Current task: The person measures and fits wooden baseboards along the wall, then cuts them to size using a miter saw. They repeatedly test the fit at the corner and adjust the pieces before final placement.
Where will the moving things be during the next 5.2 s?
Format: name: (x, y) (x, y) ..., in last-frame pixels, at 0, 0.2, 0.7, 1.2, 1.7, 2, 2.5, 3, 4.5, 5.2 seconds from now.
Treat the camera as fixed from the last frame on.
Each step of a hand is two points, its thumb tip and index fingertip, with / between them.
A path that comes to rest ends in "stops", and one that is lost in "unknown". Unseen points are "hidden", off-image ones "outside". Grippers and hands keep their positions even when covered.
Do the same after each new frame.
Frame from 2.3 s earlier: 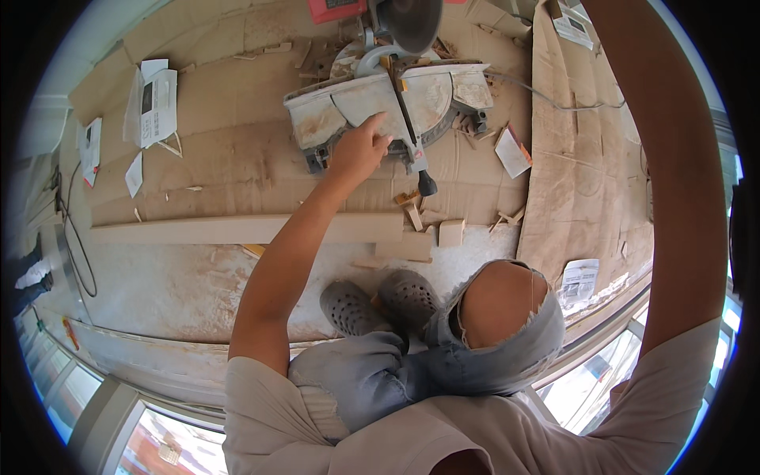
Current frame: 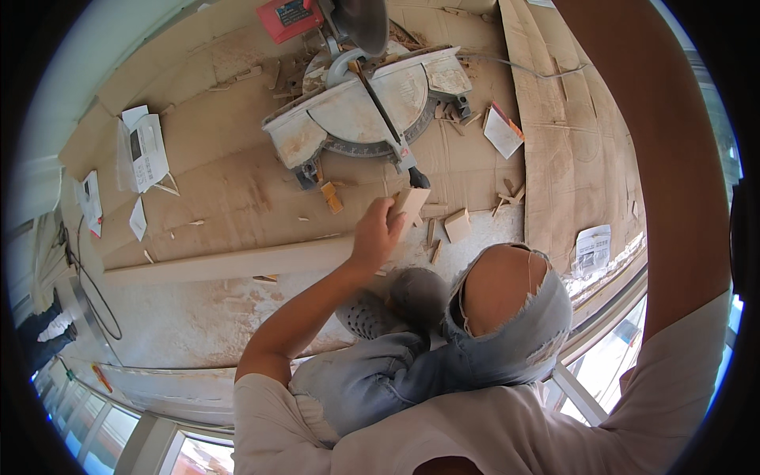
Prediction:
short wooden baseboard piece: (405, 211) (383, 179) (325, 97) (330, 93) (329, 94) (326, 97) (324, 97) (323, 98) (339, 89) (337, 92)
red and silver miter saw: (362, 93) (362, 93) (362, 93) (362, 93) (362, 93) (365, 82) (365, 86) (359, 84) stops
left hand: (404, 216)/(394, 205) (344, 150)/(340, 134) (317, 109)/(311, 95) (325, 107)/(314, 95) (323, 108)/(306, 97) (318, 110)/(302, 99) (317, 111)/(302, 102) (316, 109)/(302, 100) (327, 103)/(318, 94) (326, 104)/(316, 95)
right hand: outside outside outside outside (428, 144)/(423, 139) (398, 181)/(399, 176) (418, 174)/(419, 174) (443, 154)/(443, 152) outside outside

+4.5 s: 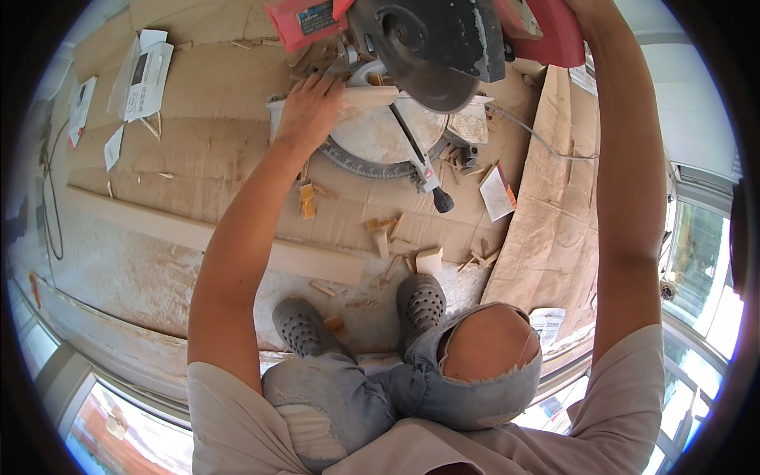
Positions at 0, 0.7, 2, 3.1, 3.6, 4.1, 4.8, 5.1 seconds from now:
short wooden baseboard piece: (362, 96) (360, 98) (372, 94) (355, 97) (238, 263) (251, 287) (299, 287) (412, 297)
long wooden baseboard: (202, 235) (202, 235) (202, 235) (202, 235) (202, 235) (202, 248) (342, 254) (426, 258)
red and silver miter saw: (398, 95) (393, 99) (399, 101) (387, 85) (384, 93) (381, 102) stops
left hand: (343, 104)/(338, 91) (341, 104)/(336, 91) (339, 106)/(334, 92) (339, 100)/(334, 87) (232, 253)/(231, 238) (242, 270)/(245, 259) (300, 267)/(305, 255) (383, 281)/(385, 268)
right hand: outside outside (529, 17)/outside outside unknown

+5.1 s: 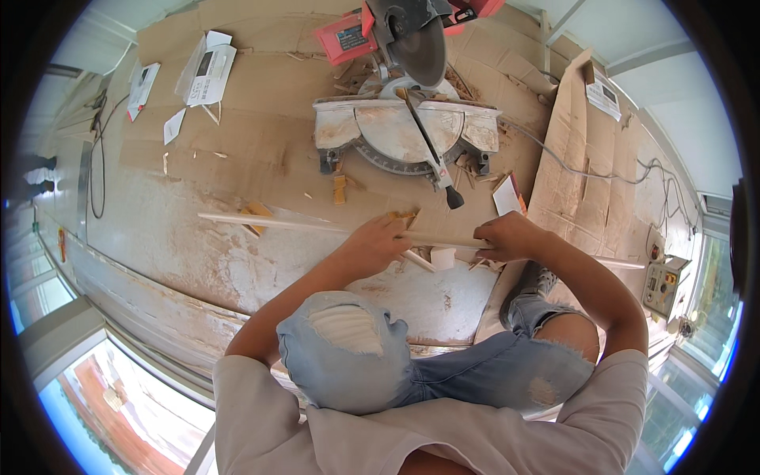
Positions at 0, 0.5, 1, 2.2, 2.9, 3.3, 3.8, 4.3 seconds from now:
short wooden baseboard piece: (413, 258) (397, 278) (445, 286) stops
long wooden baseboard: (433, 239) (456, 156) (477, 164) (486, 116) (489, 116) (485, 114) (466, 112) (456, 113)
red and silver miter saw: (407, 104) (407, 104) (407, 104) (409, 121) (413, 115) (405, 110) (411, 111) (382, 114)
left hand: (397, 261)/(400, 248) (384, 291)/(387, 276) (439, 283)/(443, 272) (449, 187)/(430, 191) (474, 158)/(465, 168) (469, 166)/(464, 175) (259, 161)/(258, 148) outside
right hand: (483, 255)/(489, 242) (577, 184)/(579, 177) (560, 174)/(562, 165) (496, 126)/(503, 111) (497, 126)/(501, 112) (496, 122)/(497, 109) (483, 111)/(482, 106) (475, 113)/(474, 109)

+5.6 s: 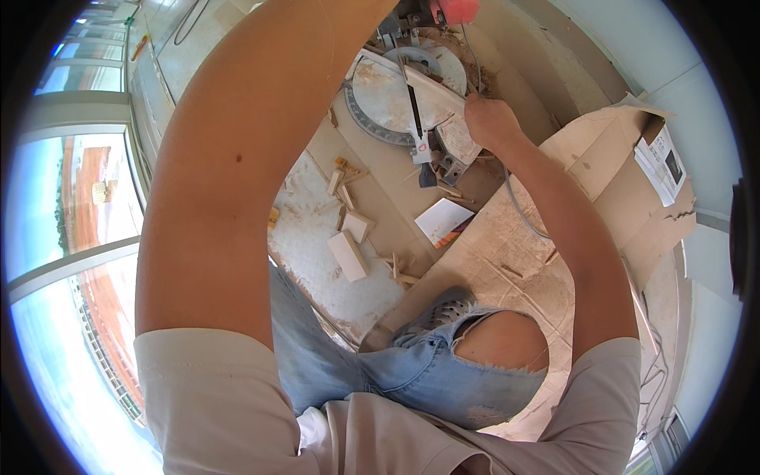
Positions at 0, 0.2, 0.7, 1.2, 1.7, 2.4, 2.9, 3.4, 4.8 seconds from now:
short wooden baseboard piece: (348, 255) (348, 255) (348, 255) (348, 255) (348, 255) (348, 255) (348, 255) (358, 254) (129, 334)
long wooden baseboard: (460, 107) (460, 107) (464, 107) (579, 219) (577, 220) (462, 108) (464, 107) (478, 110) hidden
left hand: outside outside outside outside (468, 72)/(449, 39) outside (271, 197)/(272, 184) (351, 259)/(371, 219) (120, 326)/(120, 309)
right hand: (471, 115)/(472, 110) (477, 117)/(478, 112) (477, 116)/(479, 111) (462, 119)/(466, 111) (455, 114)/(455, 110) (473, 116)/(474, 111) (473, 113)/(480, 108) (485, 123)/(493, 111) unknown

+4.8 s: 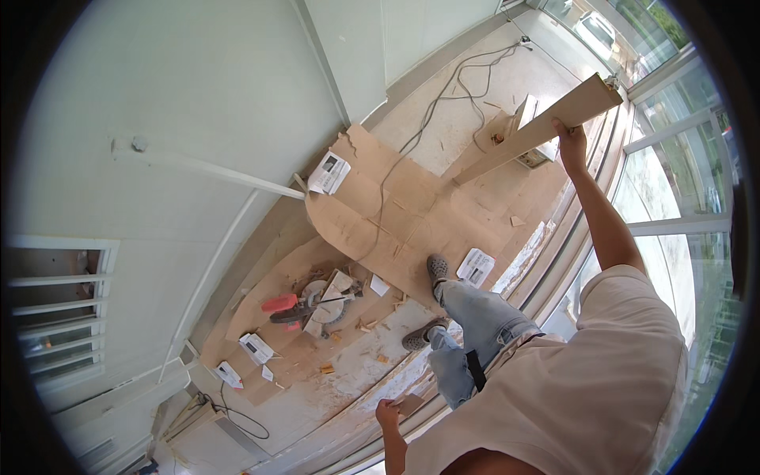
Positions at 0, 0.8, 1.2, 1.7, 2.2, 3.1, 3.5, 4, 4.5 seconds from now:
short wooden baseboard piece: (407, 406) (415, 199) (410, 90) (467, 25) outside outside outside outside outside
long wooden baseboard: (544, 127) (593, 151) (594, 101) (604, 43) (598, 27) (592, 10) outside outside outside
left hand: (400, 404)/(393, 402) (390, 215)/(382, 211) (405, 90)/(402, 86) (460, 26)/(461, 25) outside outside outside outside outside
right hand: (554, 119)/(558, 116) (589, 148)/(590, 149) (592, 102)/(594, 105) (602, 41)/(604, 44) (597, 25)/(599, 28) (589, 8)/(590, 11) outside outside outside

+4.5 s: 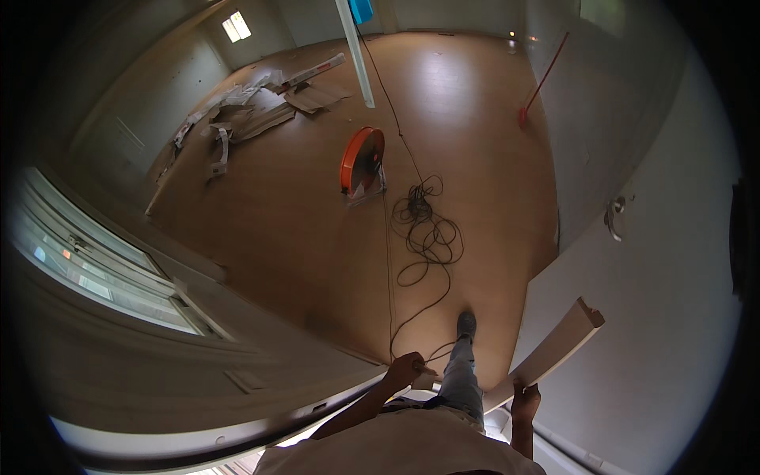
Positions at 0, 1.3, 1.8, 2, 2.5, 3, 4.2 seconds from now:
short wooden baseboard piece: (424, 376) (439, 119) (436, 85) (423, 80) (386, 42) (372, 41) (350, 29)
long wooden baseboard: (540, 362) (531, 164) (500, 96) (465, 60) (445, 70) (423, 65) (379, 41)
left hand: (423, 369)/(423, 363) (434, 117)/(433, 114) (430, 85)/(429, 83) (416, 81)/(414, 79) (379, 43)/(377, 43) (374, 40)/(372, 42) (348, 30)/(347, 30)
right hand: (519, 381)/(528, 373) (524, 168)/(528, 168) (496, 103)/(498, 104) (466, 62)/(471, 65) (449, 69)/(456, 76) (428, 64)/(433, 68) (387, 37)/(390, 39)

